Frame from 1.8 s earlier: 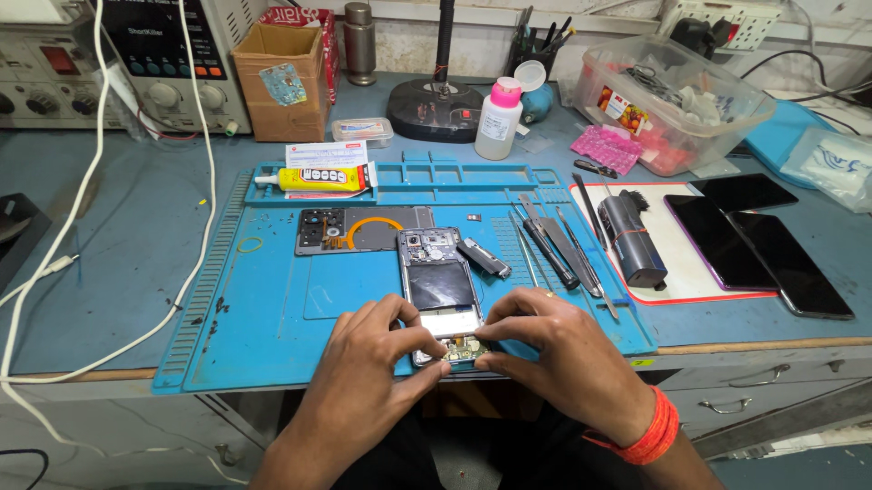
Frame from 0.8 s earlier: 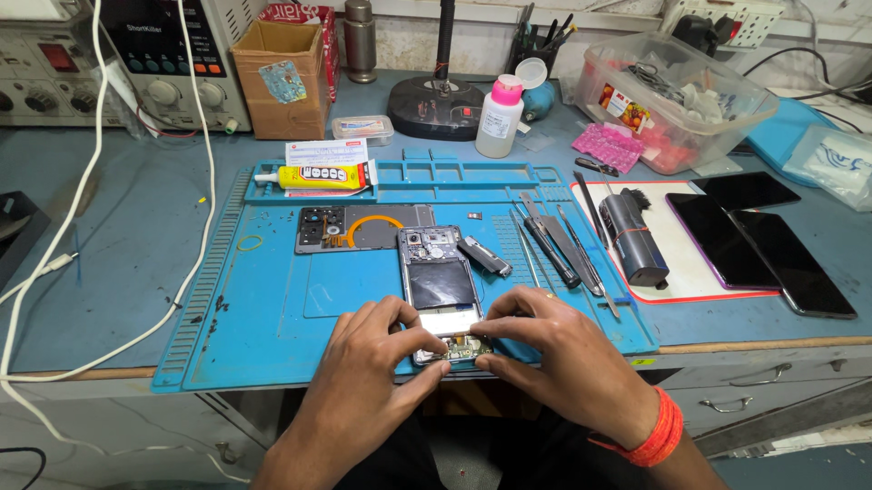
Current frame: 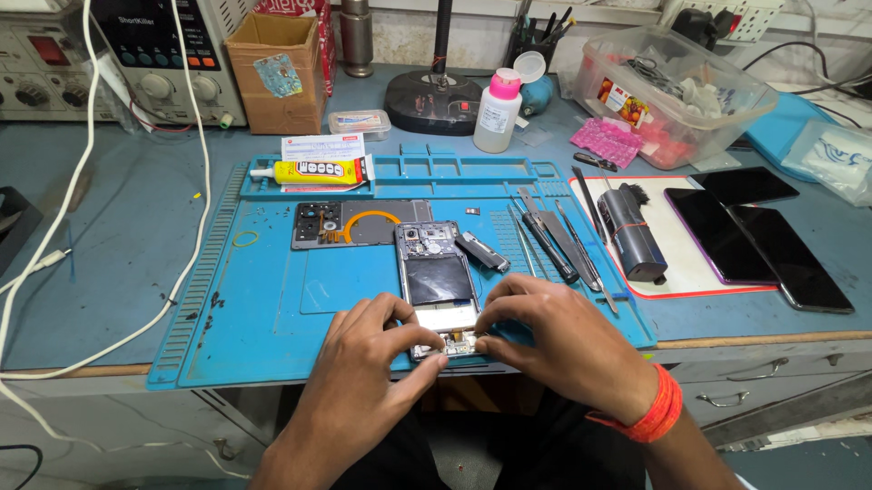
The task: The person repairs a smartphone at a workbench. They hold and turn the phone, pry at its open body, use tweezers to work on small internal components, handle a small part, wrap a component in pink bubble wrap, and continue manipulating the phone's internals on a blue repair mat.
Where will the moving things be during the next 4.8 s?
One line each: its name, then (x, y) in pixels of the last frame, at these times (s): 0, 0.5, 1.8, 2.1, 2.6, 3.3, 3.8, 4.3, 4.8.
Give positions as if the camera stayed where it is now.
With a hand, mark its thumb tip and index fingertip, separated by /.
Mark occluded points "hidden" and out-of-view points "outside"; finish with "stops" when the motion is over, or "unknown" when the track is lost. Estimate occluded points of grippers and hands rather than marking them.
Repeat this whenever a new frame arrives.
right hand: (480, 349)/(485, 334) (486, 348)/(486, 328) (485, 347)/(487, 337) (496, 361)/(483, 341) (491, 368)/(477, 338) stops

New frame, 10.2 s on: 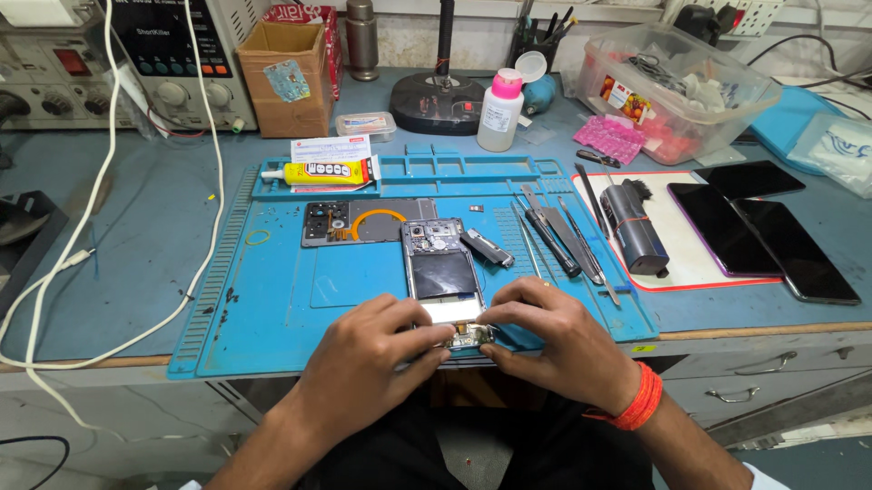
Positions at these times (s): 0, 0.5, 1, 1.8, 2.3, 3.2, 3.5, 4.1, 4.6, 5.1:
opened smartphone body: (443, 282) (446, 279) (446, 278) (447, 282) (447, 280) (456, 284) (474, 295) (472, 292) (441, 293) (433, 293)
left hand: (442, 359)/(449, 337) (451, 355)/(444, 311) (450, 356)/(457, 331) (453, 355)/(455, 334) (456, 358)/(441, 313) (464, 368)/(454, 346) (508, 381)/(501, 360) (379, 262)/(388, 235) (429, 321)/(414, 247) (419, 340)/(411, 256)
right hand: (488, 354)/(481, 320) (489, 351)/(471, 303) (492, 350)/(466, 328) (486, 355)/(470, 337) (486, 365)/(463, 333) (486, 365)/(497, 283) (500, 342)/(517, 263) (475, 344)/(492, 261) (478, 342)/(471, 256) (495, 305)/(499, 245)

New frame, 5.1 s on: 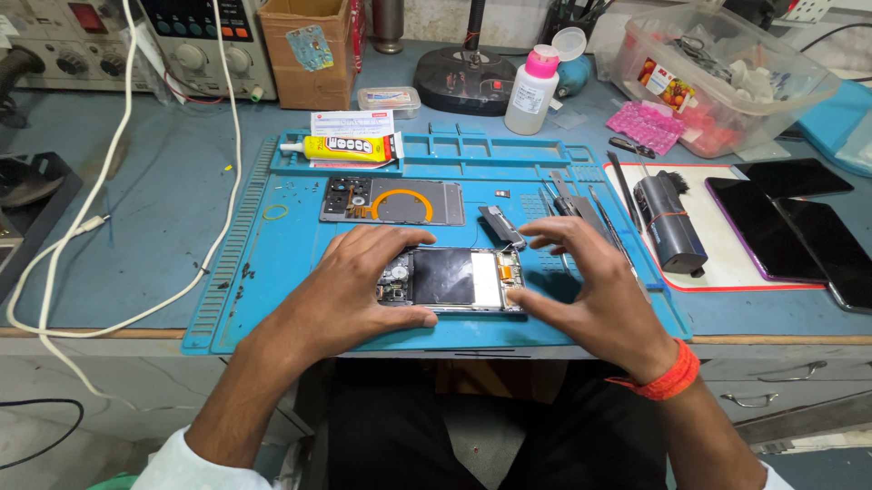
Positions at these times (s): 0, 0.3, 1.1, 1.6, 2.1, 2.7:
right hand: (513, 296)/(521, 234) (537, 270)/(521, 249) (530, 274)/(516, 258) (527, 274)/(520, 264) (539, 276)/(518, 259) (556, 255)/(539, 238)

